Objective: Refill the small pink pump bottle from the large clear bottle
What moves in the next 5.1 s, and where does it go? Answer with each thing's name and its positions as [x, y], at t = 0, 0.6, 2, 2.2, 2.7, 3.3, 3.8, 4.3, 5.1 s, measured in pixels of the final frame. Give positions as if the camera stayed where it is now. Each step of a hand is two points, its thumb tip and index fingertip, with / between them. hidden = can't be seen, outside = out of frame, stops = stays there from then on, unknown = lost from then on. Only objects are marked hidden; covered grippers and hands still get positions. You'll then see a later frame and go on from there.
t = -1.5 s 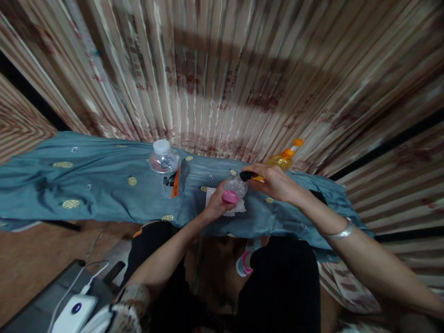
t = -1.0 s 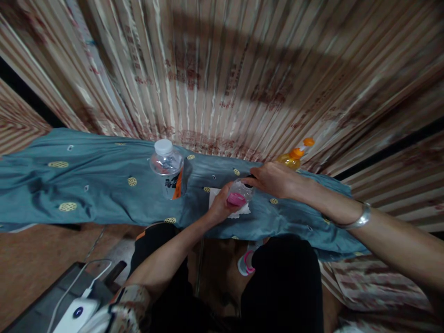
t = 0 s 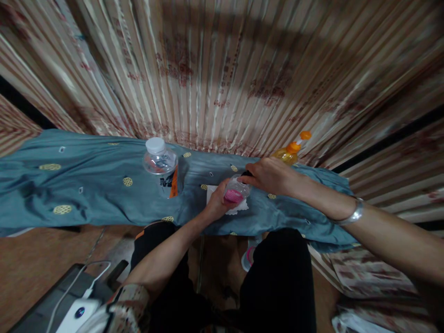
small pink pump bottle: [235, 191] [235, 191] [235, 192] [235, 191] [235, 192] [234, 189] [228, 184] [227, 185] [229, 190]
white paper tissue: [229, 203] [229, 203] [229, 203] [229, 203] [229, 203] [229, 203] [237, 204] [258, 193] [235, 193]
left hand: [239, 204]/[233, 180] [239, 204]/[233, 180] [240, 204]/[233, 181] [239, 204]/[233, 181] [239, 203]/[232, 181] [237, 202]/[229, 179] [231, 197]/[220, 176] [231, 198]/[222, 178] [234, 207]/[227, 183]

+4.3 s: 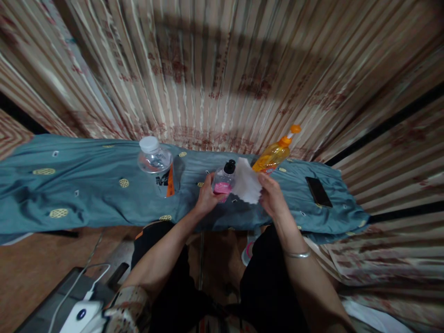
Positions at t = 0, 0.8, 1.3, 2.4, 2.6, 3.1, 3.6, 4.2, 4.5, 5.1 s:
small pink pump bottle: [223, 182] [225, 186] [230, 184] [233, 185] [234, 185] [243, 190] [255, 193] [268, 179] stops
white paper tissue: [246, 182] [227, 189] [223, 178] [230, 186] [233, 198] [244, 210] [251, 217] [277, 196] [284, 196] [286, 208]
left hand: [227, 195]/[218, 175] [230, 203]/[222, 180] [232, 201]/[225, 186] [231, 198]/[225, 183] [233, 194]/[225, 182] [243, 220]/[231, 188] [243, 229]/[244, 198] [250, 207]/[253, 185] [253, 206]/[256, 184] [252, 203]/[251, 186]
right hand: [251, 175]/[247, 173] [218, 179]/[220, 170] [225, 165]/[230, 160] [225, 180]/[236, 170] [231, 192]/[238, 182] [249, 200]/[248, 192] [243, 199]/[252, 197] [266, 181]/[267, 177] [272, 181]/[273, 177] [275, 192]/[275, 188]

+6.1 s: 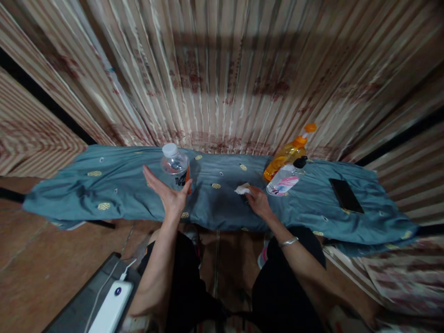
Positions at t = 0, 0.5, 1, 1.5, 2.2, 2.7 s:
white paper tissue: [243, 190] [213, 155] [206, 147] [211, 150] [229, 155] [239, 153]
large clear bottle with white cap: [177, 168] [193, 166] [208, 176] [215, 179] [229, 193] [231, 189]
left hand: [193, 179]/[145, 166] [204, 176]/[181, 163] [219, 184]/[203, 170] [227, 186]/[210, 172] [235, 200]/[230, 185] [239, 205]/[229, 185]
right hand: [240, 189]/[242, 183] [210, 157]/[207, 151] [199, 153]/[202, 141] [198, 159]/[202, 150] [218, 164]/[219, 157] [227, 158]/[226, 151]

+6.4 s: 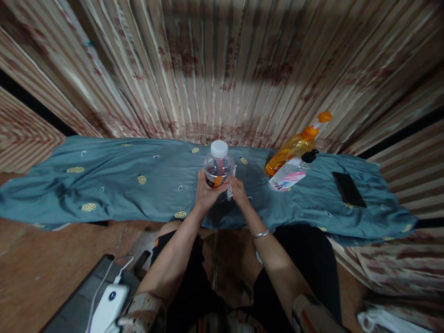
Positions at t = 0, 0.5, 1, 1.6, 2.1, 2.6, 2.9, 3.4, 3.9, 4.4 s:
white paper tissue: [231, 186] [239, 184] [231, 198] [221, 170] [251, 192] [209, 208] [255, 191] [192, 209] [246, 209] [233, 200]
large clear bottle with white cap: [218, 170] [222, 176] [189, 163] [174, 157] [174, 158] [175, 156] [174, 157] [175, 156] [175, 157] [174, 159]
left hand: [229, 184]/[213, 171] [232, 189]/[218, 174] [201, 171]/[185, 164] [190, 165]/[167, 155] [189, 167]/[165, 155] [189, 166]/[164, 154] [191, 164]/[165, 152] [190, 164]/[166, 153] [190, 165]/[162, 154] [190, 168]/[160, 155]
right hand: [221, 172]/[221, 170] [225, 162]/[224, 161] [226, 190]/[226, 187] [213, 177]/[217, 170] [245, 193]/[248, 185] [209, 212]/[210, 202] [249, 193]/[252, 185] [189, 212]/[191, 202] [239, 206]/[235, 201] [242, 195]/[244, 188]

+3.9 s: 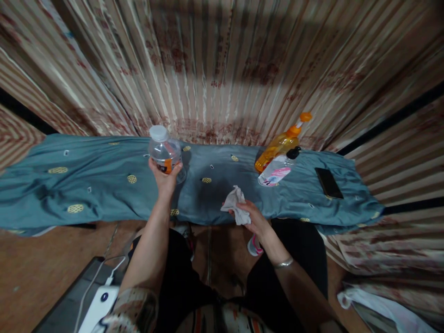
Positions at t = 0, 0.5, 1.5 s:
white paper tissue: [237, 204] [225, 196] [228, 194]
right hand: [230, 201]/[226, 197] [233, 191]/[234, 185] [284, 208]/[287, 198]

